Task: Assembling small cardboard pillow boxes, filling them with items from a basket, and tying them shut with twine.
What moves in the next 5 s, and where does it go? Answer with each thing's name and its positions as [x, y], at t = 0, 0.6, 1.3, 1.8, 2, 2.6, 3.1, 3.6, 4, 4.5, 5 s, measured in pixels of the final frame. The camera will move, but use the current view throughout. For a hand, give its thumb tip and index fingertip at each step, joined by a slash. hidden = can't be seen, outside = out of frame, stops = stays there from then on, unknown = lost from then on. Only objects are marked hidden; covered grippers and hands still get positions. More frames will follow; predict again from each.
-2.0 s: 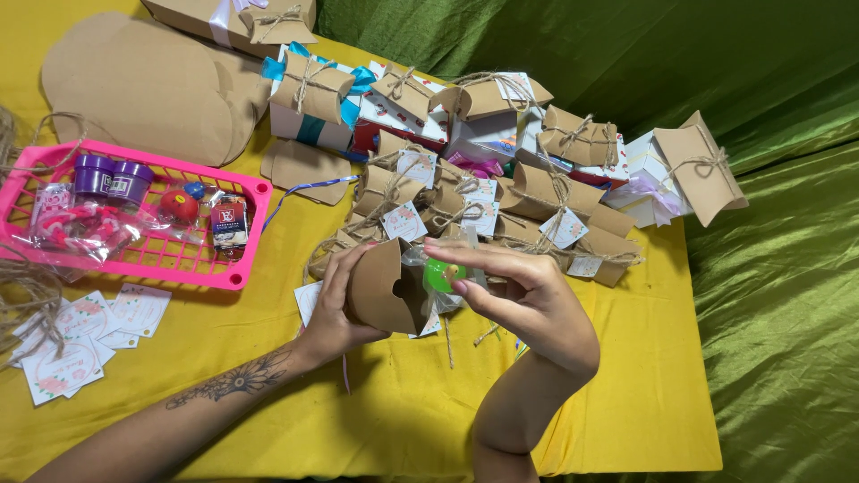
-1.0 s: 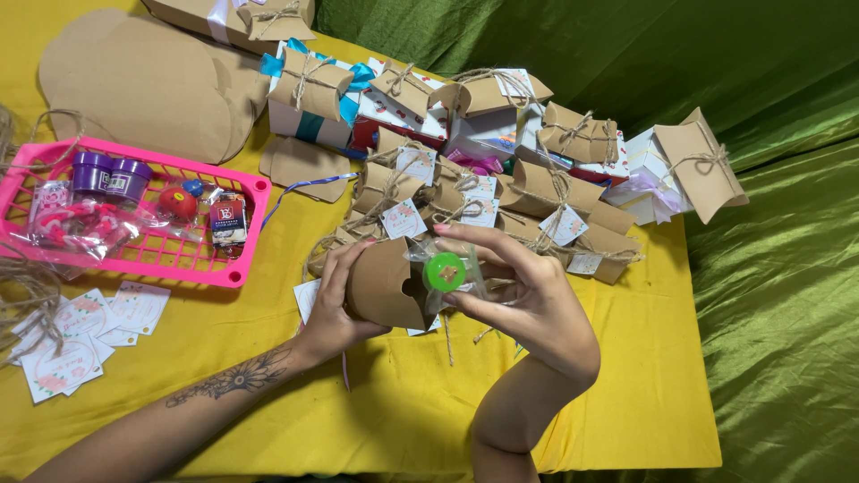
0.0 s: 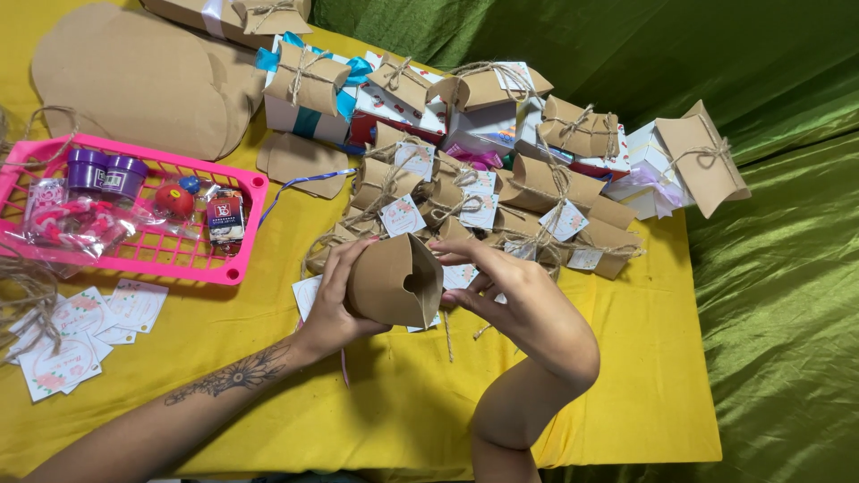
kraft cardboard pillow box: [393, 280] [392, 290] [396, 278] [396, 288] [397, 293] [392, 299] [394, 287] [388, 286] [392, 296] [373, 273] [389, 283]
left hand: [396, 324]/[373, 241] [400, 339]/[402, 252] [389, 316]/[404, 271] [394, 319]/[407, 277] [399, 318]/[408, 279] [395, 321]/[405, 283] [397, 322]/[414, 280] [395, 321]/[409, 285] [401, 327]/[415, 284] [389, 303]/[407, 295] [396, 322]/[397, 249]
right hand: [449, 291]/[433, 251] [398, 278]/[402, 252] [395, 281]/[414, 255] [430, 284]/[411, 262] [435, 279]/[415, 253] [402, 299]/[398, 271] [426, 266]/[405, 241] [413, 279]/[383, 252] [420, 317]/[374, 270] [379, 267]/[371, 250] [446, 300]/[445, 242]

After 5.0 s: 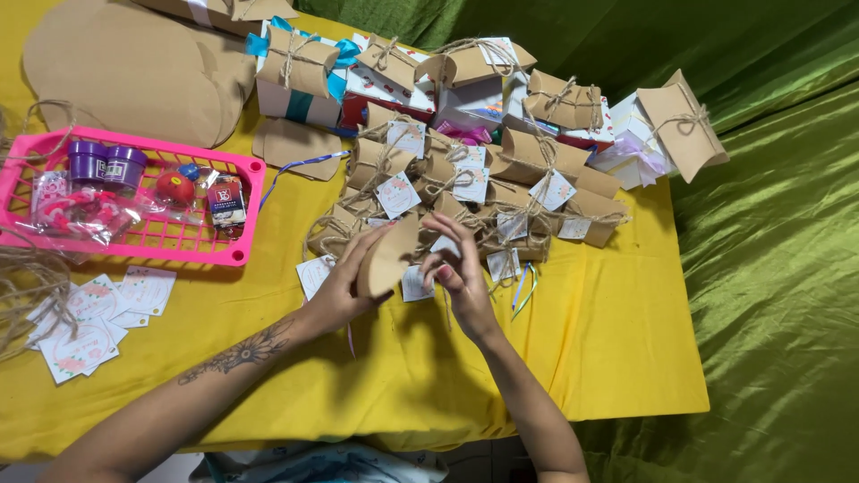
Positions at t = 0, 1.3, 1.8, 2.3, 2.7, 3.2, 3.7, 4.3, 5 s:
kraft cardboard pillow box: [387, 259] [398, 258] [399, 259] [400, 262] [403, 265] [407, 262] [408, 263] [401, 260] [385, 320]
left hand: [396, 295]/[392, 226] [350, 238]/[360, 215] [356, 234]/[369, 217] [354, 235]/[367, 228] [353, 243]/[361, 241] [365, 256]/[371, 230] [366, 265]/[370, 234] [345, 241]/[364, 225] [326, 221]/[330, 214]
right hand: [441, 267]/[439, 215] [457, 240]/[417, 241] [461, 243]/[417, 247] [462, 246]/[415, 249] [466, 246]/[414, 250] [461, 246]/[423, 253] [456, 247]/[424, 256] [456, 253]/[422, 254] [413, 314]/[417, 293]

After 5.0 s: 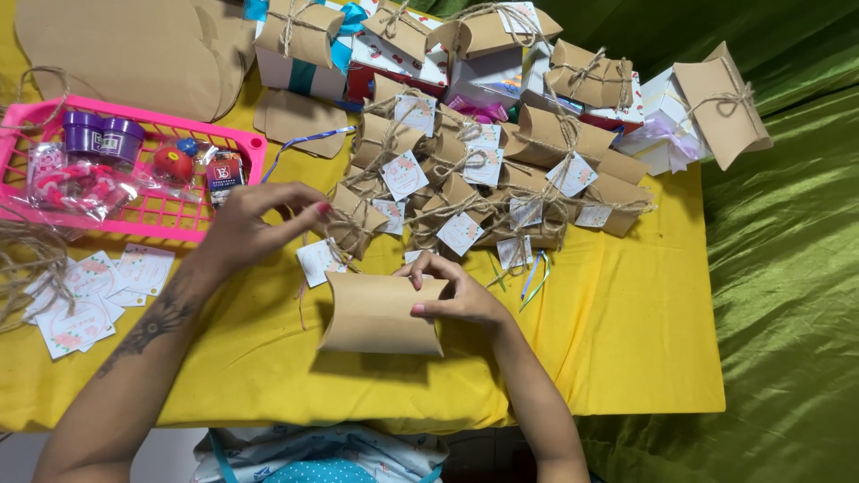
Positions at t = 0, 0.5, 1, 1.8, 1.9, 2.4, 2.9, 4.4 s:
length of jute twine: hidden hidden hidden [439, 263] [444, 258] [417, 235] [417, 260] [421, 255]
right hand: [413, 308]/[419, 286] [398, 306]/[405, 288] [399, 296]/[401, 284] [444, 277]/[436, 260] [450, 269]/[440, 265] [498, 242]/[490, 261] [460, 262]/[451, 282] [491, 286]/[503, 265]

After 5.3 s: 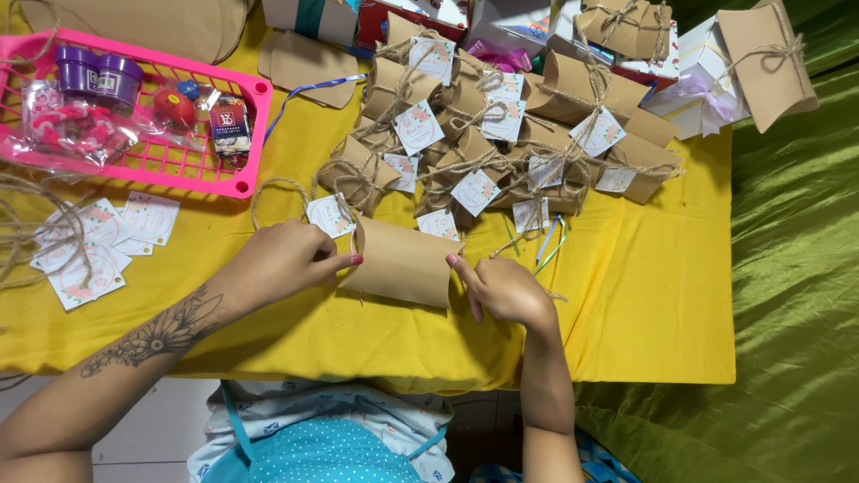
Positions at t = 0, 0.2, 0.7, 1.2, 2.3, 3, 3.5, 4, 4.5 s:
kraft cardboard pillow box: [401, 264] [404, 263] [409, 269] [409, 269] [409, 269] [399, 241] [396, 243] [386, 243] [383, 243]
length of jute twine: [460, 250] [461, 252] [464, 267] [402, 299] [390, 265] [417, 244] [410, 250] stops
left hand: [358, 257]/[321, 280] [360, 263]/[342, 274] [358, 274]/[378, 276] [377, 288]/[380, 291] [399, 256]/[409, 226] [388, 259]/[396, 257] [385, 257]/[394, 257] [379, 253]/[393, 251] [374, 250]/[388, 255]
right hand: [450, 259]/[476, 322] [446, 269]/[463, 318] [480, 321]/[478, 317] [425, 359]/[428, 356] [396, 258]/[397, 245] [496, 221]/[486, 219] [422, 261]/[431, 218] [396, 294]/[399, 218] [389, 299]/[400, 218]

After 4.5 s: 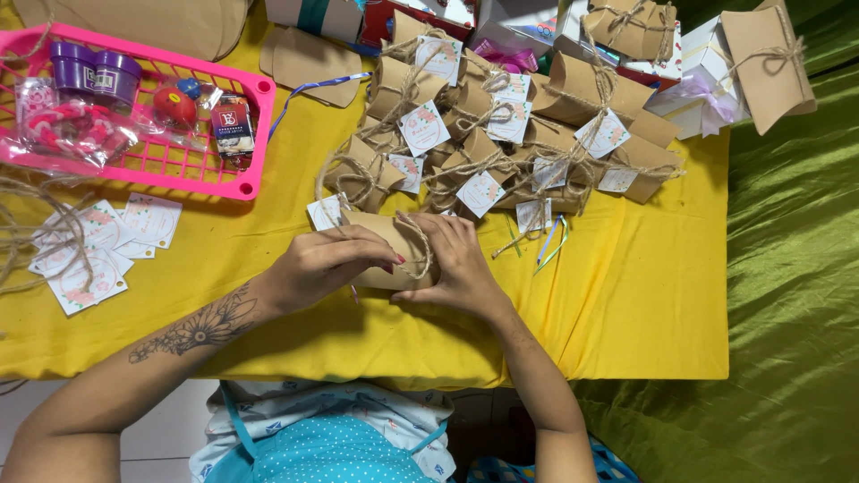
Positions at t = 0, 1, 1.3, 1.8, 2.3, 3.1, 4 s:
kraft cardboard pillow box: [391, 250] [399, 266] [401, 268] [392, 265] [386, 261] stops
length of jute twine: [416, 251] [392, 258] [399, 249] [407, 263] [399, 254] [383, 263] [389, 265]
left hand: [382, 258]/[397, 263] [393, 290]/[400, 238] [391, 280]/[399, 241] [386, 257]/[397, 246] [369, 215]/[386, 203] [347, 187]/[357, 155] [401, 196]/[428, 175]
right hand: [394, 303]/[405, 221] [405, 259]/[398, 242] [405, 258]/[398, 246] [405, 284]/[413, 258] [427, 312]/[414, 319] [413, 344]/[401, 327] [235, 237]/[155, 219]

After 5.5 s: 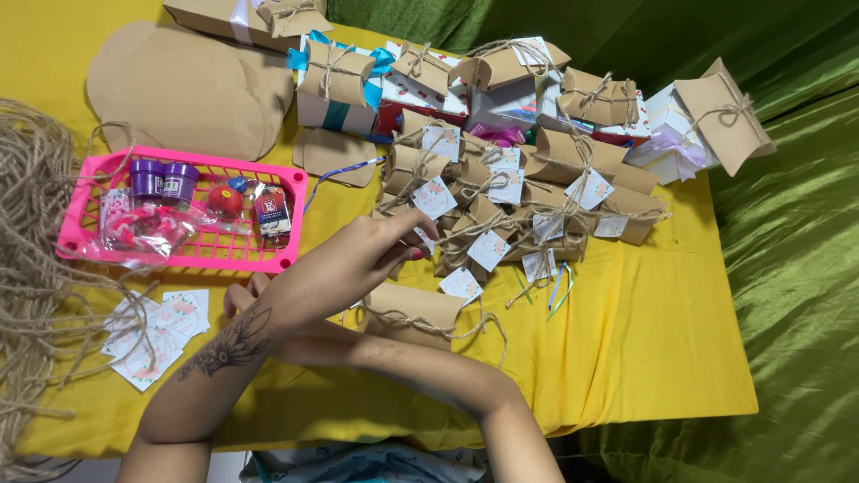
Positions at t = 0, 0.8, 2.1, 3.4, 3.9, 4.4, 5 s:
length of jute twine: [403, 319] [419, 319] [420, 306] stops
white floral gift tag: hidden [488, 252] [499, 203] [493, 237] stops
left hand: [416, 254]/[434, 238] [456, 236]/[465, 204] [453, 231]/[459, 204] [457, 228]/[466, 202] [468, 238]/[472, 204] [462, 225]/[475, 199] [465, 231]/[470, 209]
right hand: [260, 336]/[266, 329] [497, 257]/[487, 247] [510, 200]/[505, 181] [473, 220]/[467, 216] stops

